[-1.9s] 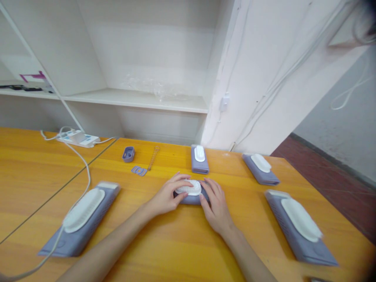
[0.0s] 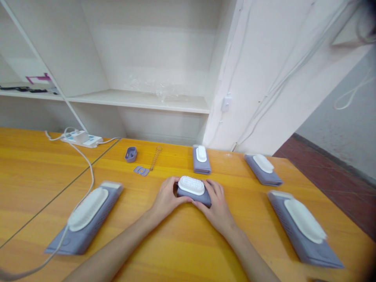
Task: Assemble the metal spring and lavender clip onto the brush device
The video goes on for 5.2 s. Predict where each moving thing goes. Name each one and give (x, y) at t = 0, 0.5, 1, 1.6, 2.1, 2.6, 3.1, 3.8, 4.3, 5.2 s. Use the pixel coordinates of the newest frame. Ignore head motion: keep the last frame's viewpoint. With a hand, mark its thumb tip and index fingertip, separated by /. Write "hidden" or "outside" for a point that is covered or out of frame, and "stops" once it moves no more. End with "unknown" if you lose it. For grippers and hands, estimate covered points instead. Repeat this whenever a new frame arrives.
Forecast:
right hand: (198, 200)/(202, 181) (198, 200)/(202, 181) (198, 200)/(202, 182) (199, 201)/(202, 181) (198, 200)/(203, 180) (199, 195)/(202, 181) stops

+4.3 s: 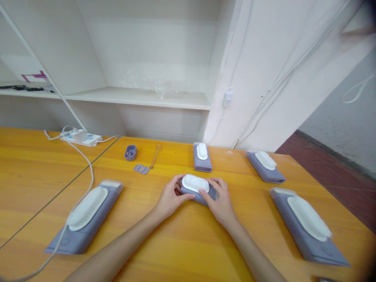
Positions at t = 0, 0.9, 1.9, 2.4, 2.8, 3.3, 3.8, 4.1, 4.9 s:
lavender brush device with white pad: (197, 189) (198, 190) (199, 191) (198, 189) (200, 188) (202, 186) (203, 183) stops
metal coil spring: (156, 157) (156, 157) (156, 157) (156, 157) (156, 157) (163, 159) (213, 201) (239, 210) (215, 202)
flat lavender clip: (142, 169) (142, 169) (142, 169) (142, 169) (142, 169) (142, 169) (142, 169) (142, 169) (161, 166)
left hand: (194, 196)/(188, 177) (195, 198)/(189, 178) (196, 201)/(187, 186) (195, 199)/(188, 188) (167, 169)/(164, 164) (160, 170)/(162, 170) (194, 219)/(196, 224) (178, 183)/(179, 177) (162, 172)/(161, 166)
right hand: (203, 190)/(204, 180) (201, 192)/(203, 181) (202, 194)/(205, 182) (198, 197)/(204, 179) (200, 196)/(207, 177) (203, 192)/(210, 176) (214, 191)/(214, 180) (223, 193)/(222, 181) (205, 204)/(201, 199)

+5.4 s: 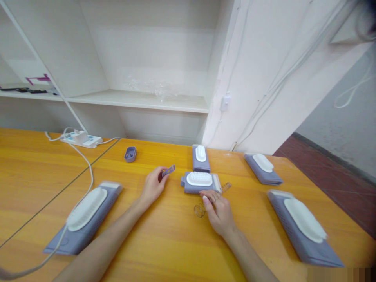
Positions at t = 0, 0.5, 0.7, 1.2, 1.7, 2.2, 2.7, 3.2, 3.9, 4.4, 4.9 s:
metal coil spring: (213, 199) (220, 195) (222, 194) (216, 198) (215, 200) (221, 203) (221, 203) (221, 203) (216, 210) (214, 210) (213, 204)
flat lavender clip: (168, 171) (189, 205) (187, 198) (186, 197) (187, 196) (191, 193) (193, 196) (194, 197) (192, 196) (191, 199) (191, 200)
left hand: (168, 175)/(169, 171) (192, 208)/(192, 209) (189, 197)/(187, 200) (190, 192)/(186, 193) (189, 190)/(193, 192) (191, 193)/(193, 185) (193, 198)/(195, 185) (194, 199)/(195, 185) (191, 197)/(193, 184) (191, 200)/(193, 188) (191, 198)/(191, 190)
right hand: (205, 199)/(200, 195) (208, 195)/(206, 197) (209, 192)/(206, 195) (201, 198)/(197, 194) (201, 198)/(198, 195) (205, 195)/(203, 192) (204, 197)/(201, 195) (203, 197)/(200, 195) (196, 203)/(195, 194) (194, 206)/(193, 197) (193, 205)/(194, 199)

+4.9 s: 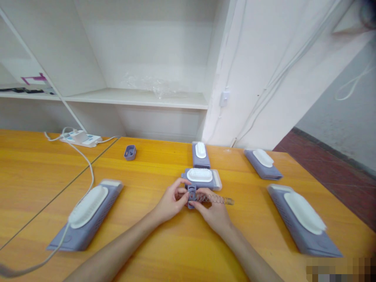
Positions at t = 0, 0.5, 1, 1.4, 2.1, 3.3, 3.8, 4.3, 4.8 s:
metal coil spring: (213, 199) (211, 198) (207, 194) (206, 194) (195, 189) (199, 193) (195, 178) (201, 185) (196, 183)
right hand: (193, 201)/(194, 195) (193, 201)/(196, 198) (195, 201)/(192, 190) (193, 201)/(194, 192) (199, 194)/(197, 187) (196, 198)/(195, 195) (199, 195)/(195, 190) stops

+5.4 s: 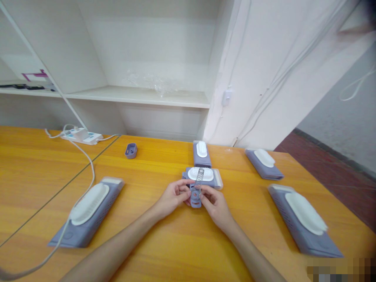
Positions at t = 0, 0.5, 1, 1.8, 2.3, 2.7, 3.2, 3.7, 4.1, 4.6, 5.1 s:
metal coil spring: (199, 181) (197, 180) (197, 177) (214, 184) (214, 183) (215, 183) (205, 181) (214, 191) (211, 187) (209, 188) (208, 183)

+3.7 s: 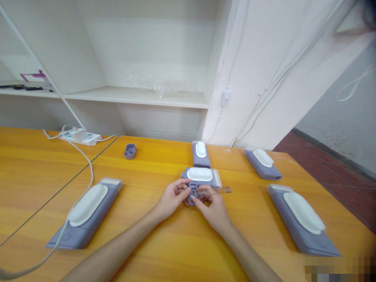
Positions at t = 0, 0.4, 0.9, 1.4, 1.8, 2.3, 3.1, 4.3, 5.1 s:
metal coil spring: (213, 191) (210, 187) (208, 188) (207, 183) (208, 181) (209, 178) (208, 176) (204, 183) (205, 181)

